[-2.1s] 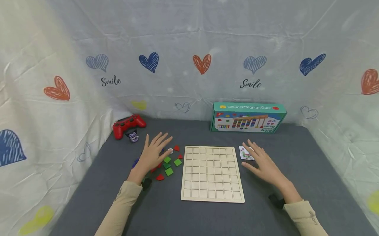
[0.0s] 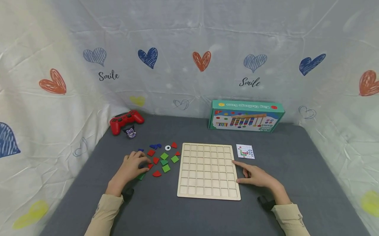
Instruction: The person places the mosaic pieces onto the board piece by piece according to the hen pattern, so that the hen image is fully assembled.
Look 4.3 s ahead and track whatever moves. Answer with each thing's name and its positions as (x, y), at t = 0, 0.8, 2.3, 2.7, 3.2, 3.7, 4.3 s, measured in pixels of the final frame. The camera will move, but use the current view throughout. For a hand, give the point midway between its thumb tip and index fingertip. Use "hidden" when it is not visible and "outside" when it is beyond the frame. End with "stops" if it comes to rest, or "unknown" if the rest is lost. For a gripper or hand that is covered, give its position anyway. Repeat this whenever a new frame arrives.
small red triangle tile: (150, 167) (150, 166) (172, 162) (178, 159) (182, 158) (186, 158) (187, 159)
left hand: (149, 167) (150, 168) (172, 164) (178, 162) (183, 160) (187, 160) (186, 161)

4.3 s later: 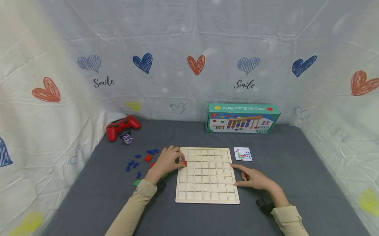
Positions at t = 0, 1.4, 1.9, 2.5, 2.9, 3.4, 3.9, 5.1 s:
red quarter-circle tile: (172, 150) (172, 150) (172, 150) (172, 150) (172, 150) (172, 150) (175, 150) (185, 154)
left hand: (184, 165) (171, 160) (169, 154) (170, 151) (171, 151) (171, 152) (174, 151) (185, 155)

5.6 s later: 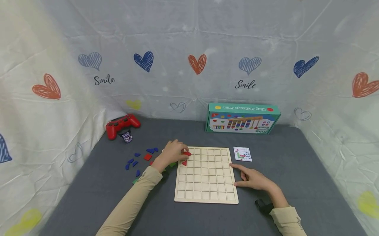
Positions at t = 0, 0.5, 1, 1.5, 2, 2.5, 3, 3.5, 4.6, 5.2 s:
round white eye tile: (164, 151) (164, 151) (164, 151) (164, 151) (164, 151) (164, 151) (165, 151) (165, 151) (172, 152) (181, 157)
left hand: (188, 155) (188, 156) (190, 157) (190, 154) (190, 157) (187, 157) (173, 153) (167, 152) (172, 153) (182, 158)

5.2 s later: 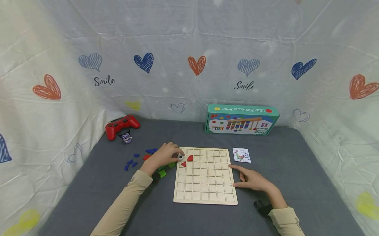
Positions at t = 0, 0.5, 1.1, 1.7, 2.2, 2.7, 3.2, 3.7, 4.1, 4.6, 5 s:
round white eye tile: (181, 157) (187, 162) (188, 164) stops
left hand: (181, 159) (187, 164) (189, 165) (190, 165) (190, 165) (182, 165) (171, 164) (164, 163) (160, 162) (161, 162) (164, 161)

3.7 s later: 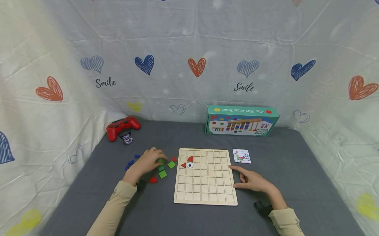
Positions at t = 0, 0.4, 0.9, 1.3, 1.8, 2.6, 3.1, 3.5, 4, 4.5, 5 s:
light green square tile: (161, 161) (161, 162) (162, 162) (165, 160) (174, 164) (186, 169) (189, 171) stops
left hand: (164, 163) (160, 163) (161, 163) (164, 162) (173, 165) (187, 172) (189, 173) (190, 173) (189, 174) (178, 169) (172, 167)

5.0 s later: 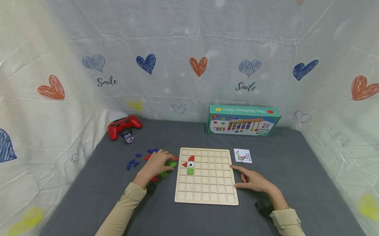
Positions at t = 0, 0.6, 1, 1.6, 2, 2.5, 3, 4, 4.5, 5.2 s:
light green square tile: (173, 164) (172, 164) (173, 166) (179, 171) (184, 174) (189, 178) stops
left hand: (173, 166) (172, 166) (172, 168) (178, 172) (183, 175) (188, 180) (189, 181) (171, 174) (162, 169) (164, 165)

